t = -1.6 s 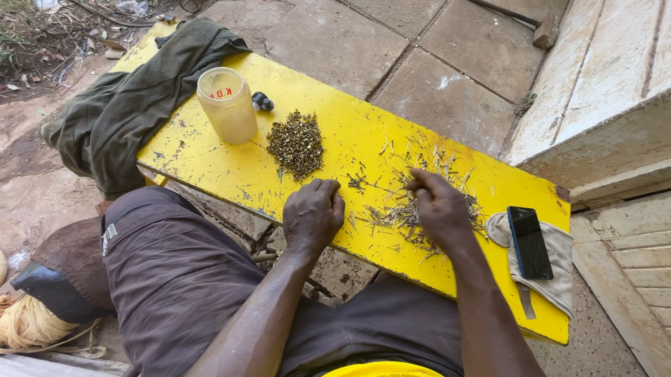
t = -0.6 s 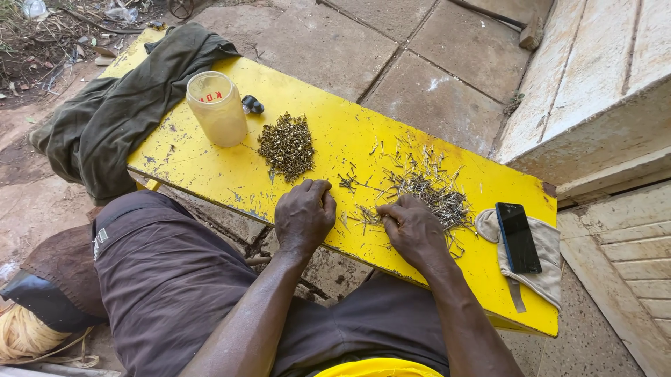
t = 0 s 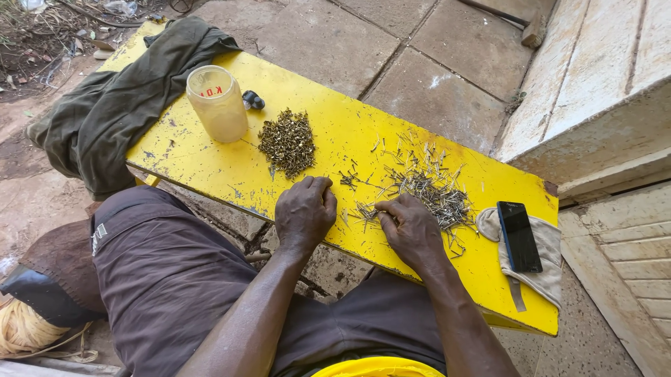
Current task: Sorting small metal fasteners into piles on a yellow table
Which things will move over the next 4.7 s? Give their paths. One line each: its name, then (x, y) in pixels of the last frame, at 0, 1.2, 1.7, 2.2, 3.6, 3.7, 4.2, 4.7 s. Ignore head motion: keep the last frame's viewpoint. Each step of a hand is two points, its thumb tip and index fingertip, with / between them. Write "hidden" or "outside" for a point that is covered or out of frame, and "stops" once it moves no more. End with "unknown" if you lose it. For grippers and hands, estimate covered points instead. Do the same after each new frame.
right hand: (383, 213)/(376, 209) (388, 217)/(385, 212) (386, 218)/(381, 212) (387, 216)/(381, 214) (379, 218)/(375, 213) (375, 219)/(372, 213) (374, 212)/(366, 209) (371, 222)/(364, 219)

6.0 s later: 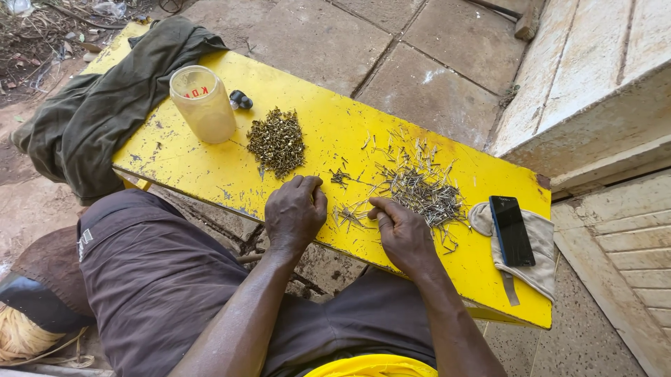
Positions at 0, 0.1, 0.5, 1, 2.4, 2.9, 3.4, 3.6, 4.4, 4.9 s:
pile of thin silver nails: (425, 194) (424, 192) (422, 189) (422, 187) (425, 193) (424, 193) (407, 197) (415, 193) (416, 193) (424, 191)
right hand: (387, 211)/(374, 200) (393, 209)/(382, 197) (390, 210)/(386, 206) (387, 211)/(385, 207) (364, 193)/(348, 189) (360, 198)/(344, 193) (416, 189)/(401, 181) (405, 193)/(391, 187) (416, 202)/(401, 194) (394, 214)/(390, 209)

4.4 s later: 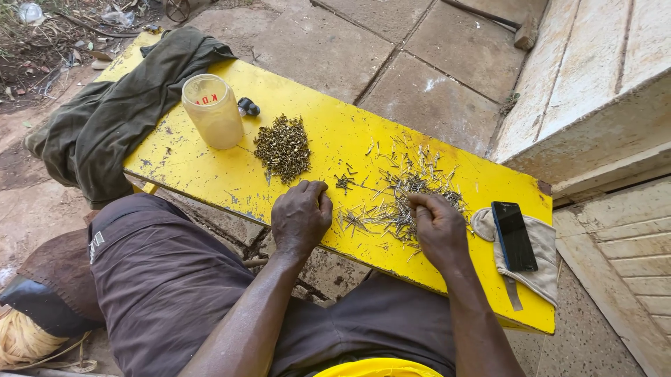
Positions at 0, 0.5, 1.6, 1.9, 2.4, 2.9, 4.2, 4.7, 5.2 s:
left hand: (321, 194)/(324, 190) (322, 193)/(325, 190) (321, 193)/(325, 190) (321, 193)/(325, 190) (322, 192)/(325, 190) (324, 195)/(326, 193) (379, 228)/(384, 216) (389, 221)/(391, 208) (389, 215)/(385, 213)
right hand: (420, 207)/(406, 200) (399, 219)/(395, 214) (391, 209)/(385, 207) (387, 209)/(384, 209) (365, 188)/(361, 187) (384, 202)/(380, 198) (462, 226)/(455, 216) stops

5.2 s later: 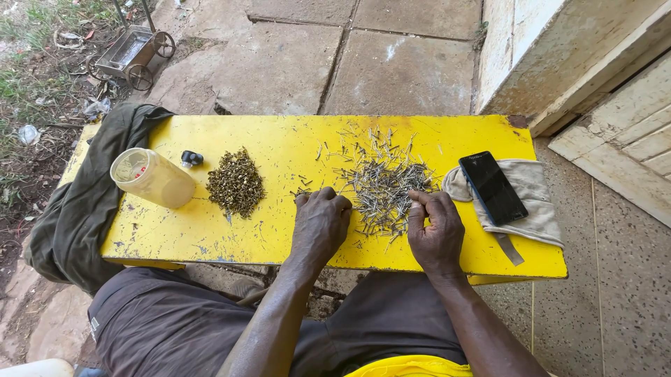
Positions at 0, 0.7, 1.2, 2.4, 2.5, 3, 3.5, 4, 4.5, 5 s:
left hand: (351, 211)/(348, 209) (299, 206)/(320, 199) (327, 203)/(342, 197) (286, 215)/(292, 199) (287, 216)/(292, 203) (292, 244)/(304, 226) (291, 237)/(300, 227) (302, 243)/(299, 222) (300, 245)/(300, 226) (300, 239)/(300, 224)
right hand: (417, 201)/(408, 192) (416, 202)/(407, 192) (414, 204)/(405, 194) (415, 206)/(406, 195) (414, 207)/(405, 195) (352, 195)/(341, 184) (347, 208)/(332, 196) (347, 206)/(341, 196) (349, 204)/(335, 198) (369, 207)/(355, 201)

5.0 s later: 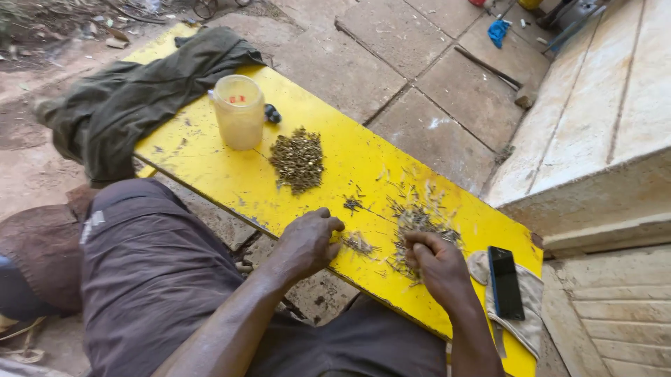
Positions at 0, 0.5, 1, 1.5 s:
left hand: (339, 243)/(342, 229) (341, 236)/(340, 226) (341, 233)/(340, 228) (353, 244)/(350, 239)
right hand: (416, 248)/(402, 236) (399, 274)/(398, 262) (407, 266)/(404, 258) (407, 273)/(403, 258)

